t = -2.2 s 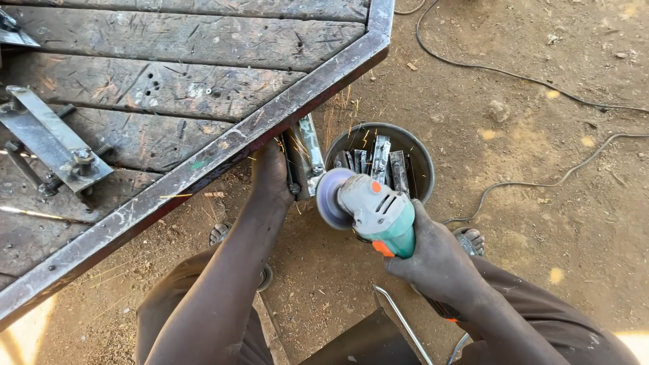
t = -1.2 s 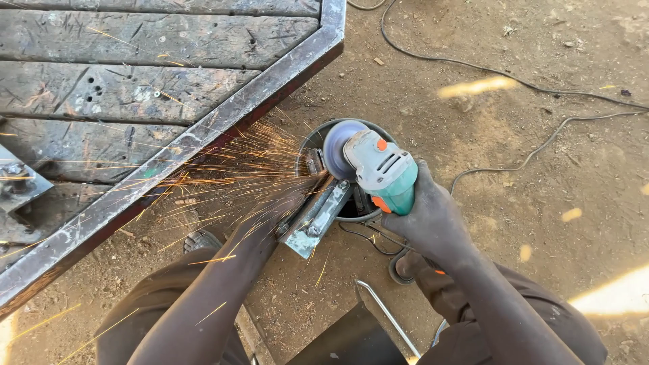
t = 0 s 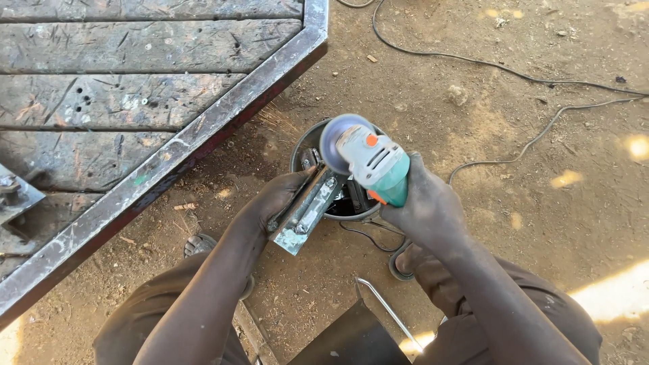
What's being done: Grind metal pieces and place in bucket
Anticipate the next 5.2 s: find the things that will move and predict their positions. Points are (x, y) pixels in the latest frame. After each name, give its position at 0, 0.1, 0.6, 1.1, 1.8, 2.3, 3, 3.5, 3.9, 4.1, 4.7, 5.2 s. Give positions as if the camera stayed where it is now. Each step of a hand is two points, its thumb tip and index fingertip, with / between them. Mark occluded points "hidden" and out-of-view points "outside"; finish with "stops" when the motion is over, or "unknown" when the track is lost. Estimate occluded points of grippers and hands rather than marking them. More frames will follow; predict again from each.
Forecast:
teal and grey angle grinder: (382, 170) (377, 178) (379, 178) (393, 165) (387, 173) (394, 167) (401, 168) (397, 167) (391, 171) (397, 171) (396, 161) (393, 156)
welded steel bracket with bolts: (307, 208) (309, 211) (300, 204) (307, 199) (308, 199) (307, 195) (298, 185) (313, 175) (321, 190) (313, 177) (315, 165) (319, 170)
left hand: (319, 167)/(317, 180) (325, 169)/(321, 183) (314, 166)/(318, 178) (313, 162)/(319, 171) (312, 165)/(319, 173) (308, 164)/(315, 172) (296, 153)/(308, 160) (322, 184)/(315, 161) (320, 199)/(316, 172) (312, 191)/(312, 165) (316, 187)/(319, 157) (298, 141)/(312, 148)
right hand: (387, 211)/(404, 164) (387, 212)/(398, 164) (385, 213)/(401, 168) (380, 203)/(408, 169) (380, 208)/(404, 174) (386, 206)/(407, 172) (386, 203)/(410, 171) (391, 203)/(415, 172) (391, 206)/(412, 175) (394, 209)/(415, 175) (385, 196)/(415, 166) (384, 190)/(412, 160)

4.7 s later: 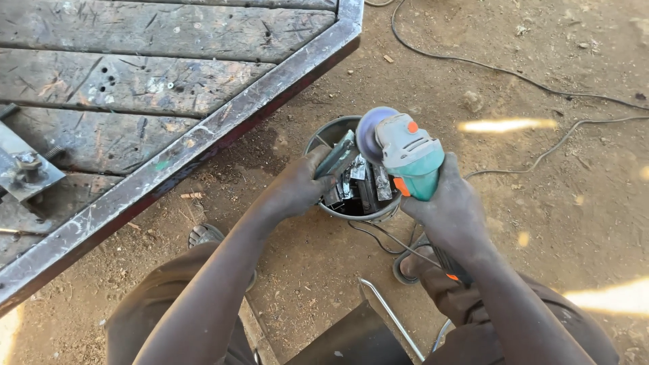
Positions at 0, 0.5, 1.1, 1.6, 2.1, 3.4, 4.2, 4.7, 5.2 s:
teal and grey angle grinder: (416, 165) (414, 159) (392, 178) (377, 198) (401, 184) (421, 164) (384, 196) (382, 192) (393, 192)
welded steel bracket with bolts: (332, 164) (335, 169) (334, 166) (302, 154) (287, 152) (324, 177) (296, 152) (300, 148) (299, 147)
left hand: (332, 186)/(336, 157) (318, 138)/(328, 146) (298, 137)/(333, 145) (297, 127)/(298, 135) (295, 135)/(294, 143) (340, 167)/(337, 162) (282, 131)/(291, 147) (286, 129)/(295, 146) (269, 122)/(278, 138)
right hand: (403, 200)/(434, 172) (402, 193)/(432, 165) (395, 216)/(413, 182) (393, 235)/(398, 192) (402, 225)/(421, 191) (411, 200)/(439, 172) (393, 238)/(405, 202) (392, 234)/(403, 198) (398, 234)/(414, 200)

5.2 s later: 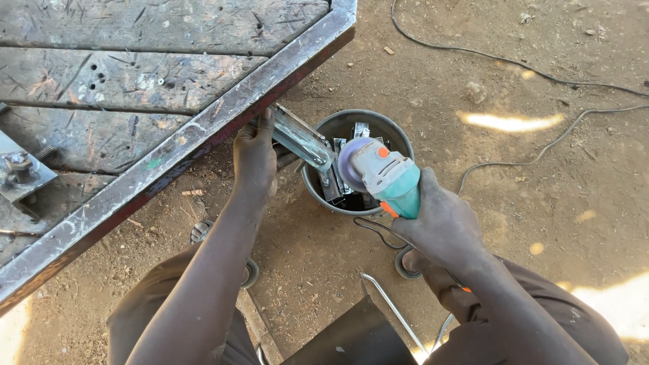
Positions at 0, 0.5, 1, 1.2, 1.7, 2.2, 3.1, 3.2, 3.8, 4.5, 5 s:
teal and grey angle grinder: (394, 184) (461, 168) (459, 168) (447, 178) (410, 177) (446, 173) (404, 198) (389, 204) (369, 216) (373, 210) (359, 192)
welded steel bracket with bolts: (300, 139) (314, 178) (326, 171) stops
welded steel bracket with bolts: (16, 165) (16, 165) (16, 165) (16, 165) (16, 165) (37, 151) (284, 174) (281, 168) (291, 179) stops
left hand: (268, 113)/(278, 130) (313, 167)/(303, 169) (322, 151)/(313, 150) (333, 175)/(333, 176) outside (64, 135)/(29, 150) (261, 139)/(283, 158) (259, 138)/(276, 151) (282, 134)/(296, 161) (281, 142)/(296, 161) (282, 149)/(293, 166)
right hand: (400, 226)/(416, 191) (437, 180)/(460, 147) (437, 178)/(458, 151) (431, 171)/(441, 158) (403, 161)/(397, 157) (438, 156)/(432, 153) (385, 192)/(394, 180) (370, 205)/(380, 185) (348, 235)/(360, 198) (354, 233)/(363, 185) (355, 234)/(374, 176)

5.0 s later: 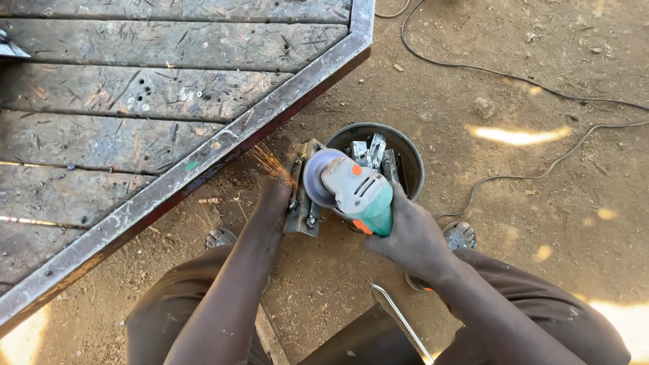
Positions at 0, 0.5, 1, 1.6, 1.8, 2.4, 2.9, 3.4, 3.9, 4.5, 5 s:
teal and grey angle grinder: (369, 202) (372, 201) (371, 205) (370, 204) (396, 177) (412, 168) (408, 178) (410, 176) (414, 175) (407, 184) (404, 185)
welded steel bracket with bolts: (305, 190) (306, 187) (314, 186) (314, 187) (316, 196) (323, 190) (317, 205) (306, 194) (316, 193) (320, 188) (318, 187)
left hand: (296, 162)/(306, 178) (293, 171)/(301, 186) (290, 167)/(299, 183) (307, 160)/(316, 182) (316, 156)/(322, 181) (312, 151)/(321, 184) (321, 158)/(323, 191) (306, 149)/(311, 184) (317, 152)/(321, 189) (301, 155)/(321, 172) (308, 149)/(319, 196)
right hand: (365, 242)/(383, 188) (374, 241)/(391, 184) (360, 244)/(380, 183) (375, 240)/(390, 182) (386, 216)/(409, 172) (398, 203)/(424, 172) (402, 213)/(423, 176) (407, 212)/(429, 176) (397, 211)/(427, 174) (400, 222)/(422, 188) (397, 224)/(421, 188)

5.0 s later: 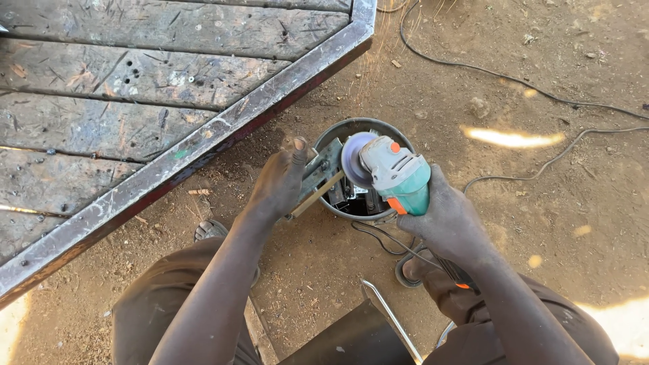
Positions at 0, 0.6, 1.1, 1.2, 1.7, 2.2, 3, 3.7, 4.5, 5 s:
teal and grey angle grinder: (404, 180) (400, 176) (395, 181) (401, 174) (407, 178) (422, 221) (425, 224) (416, 219) (416, 217) (403, 217)
welded steel bracket with bolts: (316, 178) (328, 197) (332, 201) (334, 201) (337, 193) (338, 165) (337, 171) (292, 160) (318, 180) (308, 166)
left hand: (308, 139)/(316, 188) (307, 151)/(338, 176) (318, 148)/(346, 176) (319, 149)/(346, 177) (329, 158)/(337, 187) (333, 160)/(324, 188) (330, 159)/(323, 185) (275, 136)/(286, 156) (318, 136)/(319, 174) (285, 130)/(311, 153)
right hand: (395, 220)/(420, 184) (397, 212)/(422, 180) (398, 213)/(421, 177) (398, 210)/(423, 177) (399, 210)/(426, 182) (400, 221)/(403, 195) (396, 228)/(401, 197) (402, 213)/(395, 202) (407, 208)/(388, 213) (387, 228)/(389, 198)

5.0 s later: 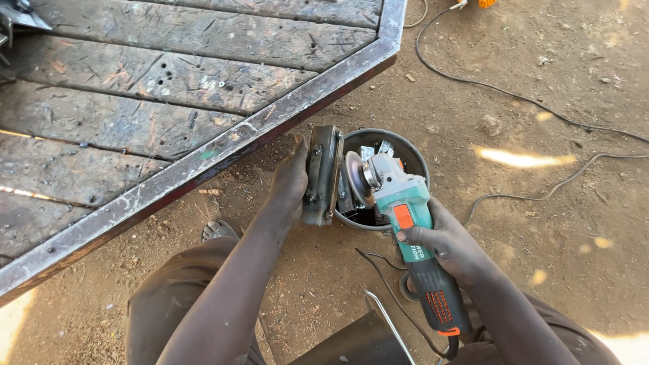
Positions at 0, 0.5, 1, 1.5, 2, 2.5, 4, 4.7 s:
teal and grey angle grinder: (413, 230) (408, 200) (414, 191) (398, 202) (387, 212) (393, 212) (393, 210) (393, 216)
welded steel bracket with bolts: (321, 175) (338, 178) (351, 192) (338, 172) (317, 163) stops
left hand: (302, 139)/(324, 163) (299, 142)/(320, 151) (324, 158)/(348, 171) (297, 142)/(311, 146) (319, 150)/(316, 155) stops
right hand: (397, 240)/(399, 210) (399, 231)/(424, 201) (407, 221)/(433, 197) (397, 238)/(417, 205) (392, 252)/(409, 215) (398, 250)/(415, 215) (399, 250)/(415, 215) (400, 255)/(415, 218)

